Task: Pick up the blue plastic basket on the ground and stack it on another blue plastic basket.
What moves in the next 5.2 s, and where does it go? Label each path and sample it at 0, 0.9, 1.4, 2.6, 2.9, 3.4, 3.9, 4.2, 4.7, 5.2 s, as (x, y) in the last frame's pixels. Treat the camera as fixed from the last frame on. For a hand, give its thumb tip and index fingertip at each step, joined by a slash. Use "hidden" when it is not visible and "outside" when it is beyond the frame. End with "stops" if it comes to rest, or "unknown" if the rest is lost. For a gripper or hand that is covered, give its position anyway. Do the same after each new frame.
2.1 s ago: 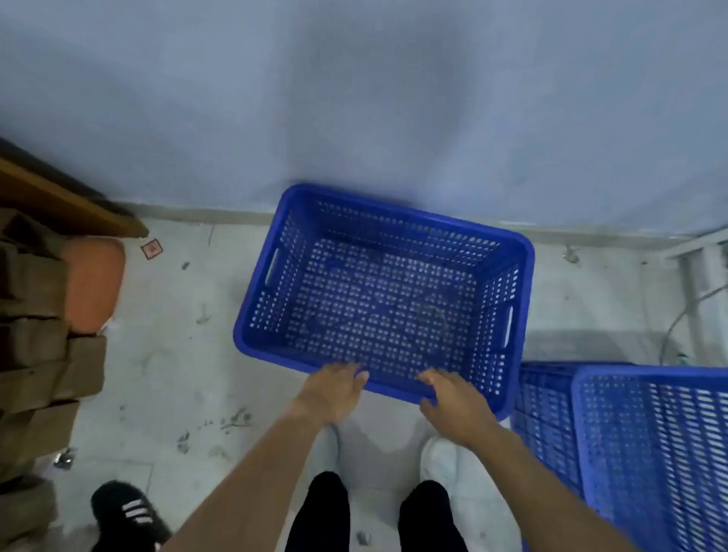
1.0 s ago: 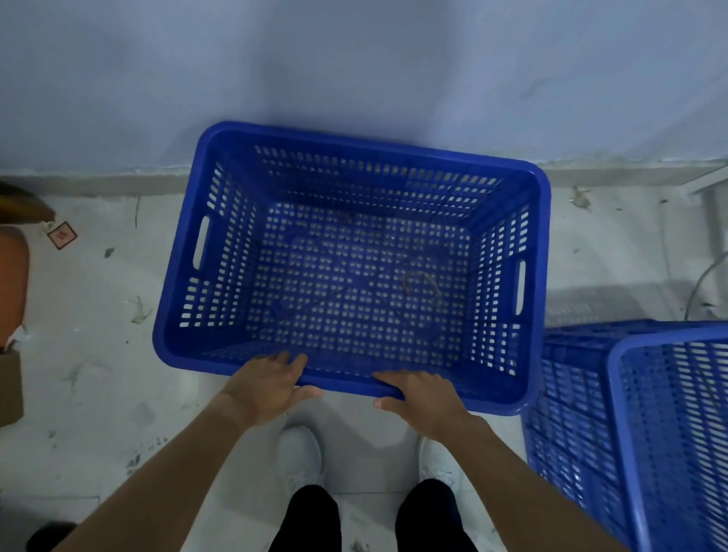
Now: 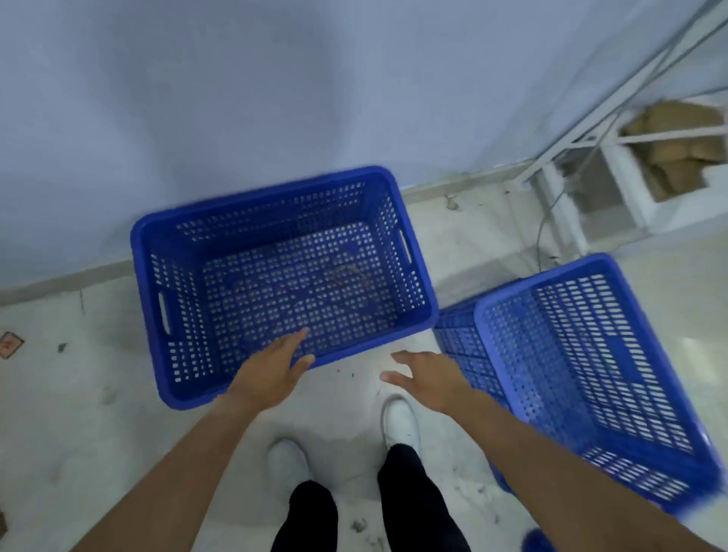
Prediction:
lighter blue plastic basket: (580, 376) (580, 376) (580, 376) (570, 396) (590, 418) (703, 468) outside outside (622, 499) (404, 399)
left hand: (310, 355)/(303, 330) outside/(719, 489) outside/(718, 506) (532, 424)/(520, 417) (542, 446)/(533, 438) (643, 506)/(620, 486) outside outside outside outside
right hand: (384, 370)/(394, 352) outside outside (684, 392)/(684, 382) (704, 395)/(711, 403) outside outside outside unknown

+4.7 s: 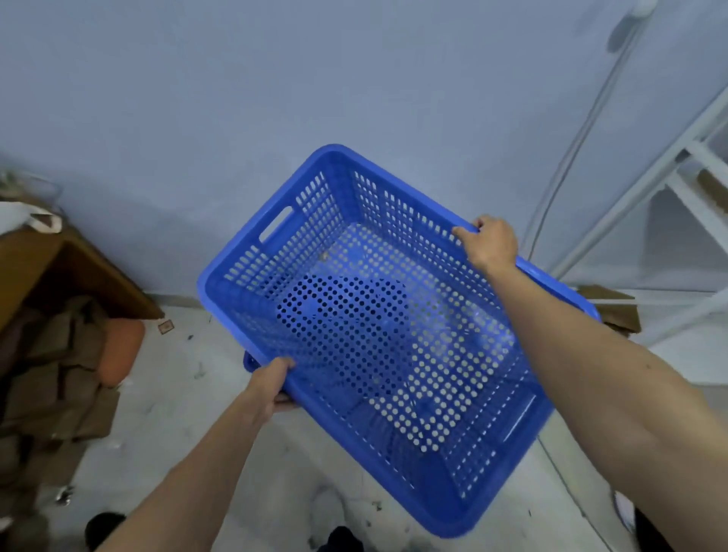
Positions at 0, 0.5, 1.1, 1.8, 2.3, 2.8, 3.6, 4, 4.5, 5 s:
lighter blue plastic basket: (387, 336) (350, 320) (330, 306) (332, 300) (326, 301) (332, 299) (322, 285) (326, 292) stops
left hand: (299, 364)/(294, 370) (283, 371)/(287, 376) (285, 351)/(287, 355) (300, 342)/(300, 350) (301, 341)/(304, 348) (307, 334)/(309, 343) (297, 341)/(297, 327) (266, 339)/(273, 335) (277, 341)/(282, 337) (272, 337)/(275, 337)
right hand: (455, 228)/(468, 240) (368, 211)/(378, 216) (347, 217)/(354, 223) (352, 226)/(349, 226) (346, 230)/(345, 227) (346, 250)/(345, 237) (326, 327)/(338, 322) (360, 345)/(353, 334) (371, 349)/(361, 334) (368, 348)/(361, 333)

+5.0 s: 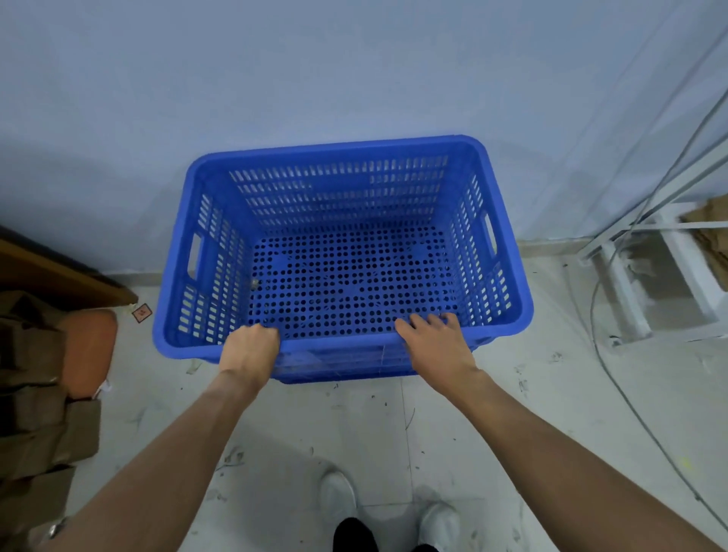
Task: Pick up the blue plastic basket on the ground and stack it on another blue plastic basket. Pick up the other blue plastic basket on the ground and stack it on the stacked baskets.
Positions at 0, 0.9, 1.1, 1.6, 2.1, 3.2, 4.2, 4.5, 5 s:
lighter blue plastic basket: (344, 256) (352, 264) (343, 239) stops
left hand: (256, 347)/(262, 343) (351, 363)/(334, 330) (397, 356)/(376, 305) outside unknown
right hand: (417, 346)/(401, 321) (436, 353)/(447, 326) (479, 330)/(484, 293) outside unknown

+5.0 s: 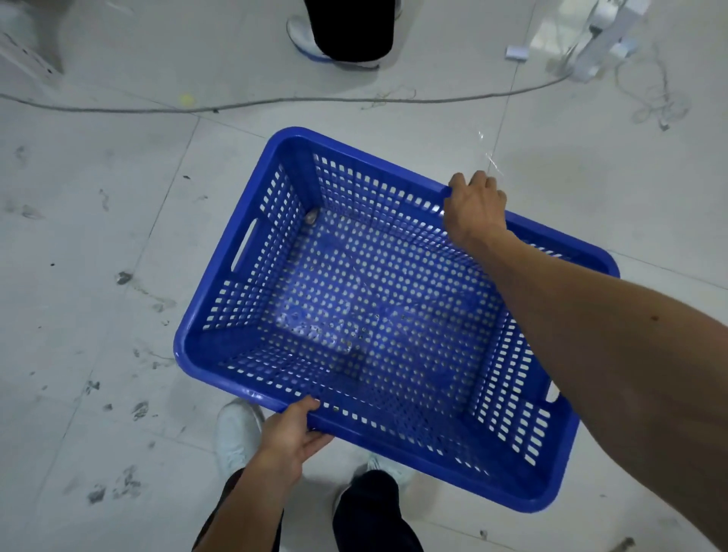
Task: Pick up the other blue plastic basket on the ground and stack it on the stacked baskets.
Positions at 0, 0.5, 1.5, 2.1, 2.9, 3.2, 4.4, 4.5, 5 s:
glossy blue plastic basket: (389, 316) (362, 318) hidden hidden hidden hidden hidden hidden hidden
left hand: (320, 406)/(319, 402) (244, 451)/(248, 443) unknown
right hand: (452, 206)/(459, 187) (429, 140)/(439, 133) unknown

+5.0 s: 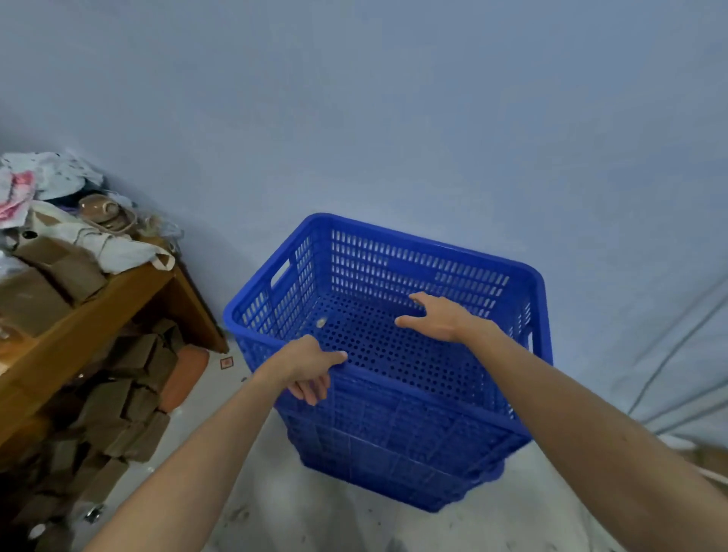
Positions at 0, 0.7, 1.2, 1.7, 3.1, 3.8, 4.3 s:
left hand: (346, 352)/(324, 388) (304, 362)/(305, 363) (321, 365)/(327, 366) (317, 363)/(320, 361) (316, 384)/(334, 358) (353, 445)/(347, 362) (344, 452)/(338, 381)
right hand: (396, 322)/(413, 297) (430, 413)/(441, 413) (457, 409)/(467, 402) (454, 411)/(467, 411) (454, 411)/(466, 399) (453, 419)/(473, 409) (457, 453)/(472, 409)

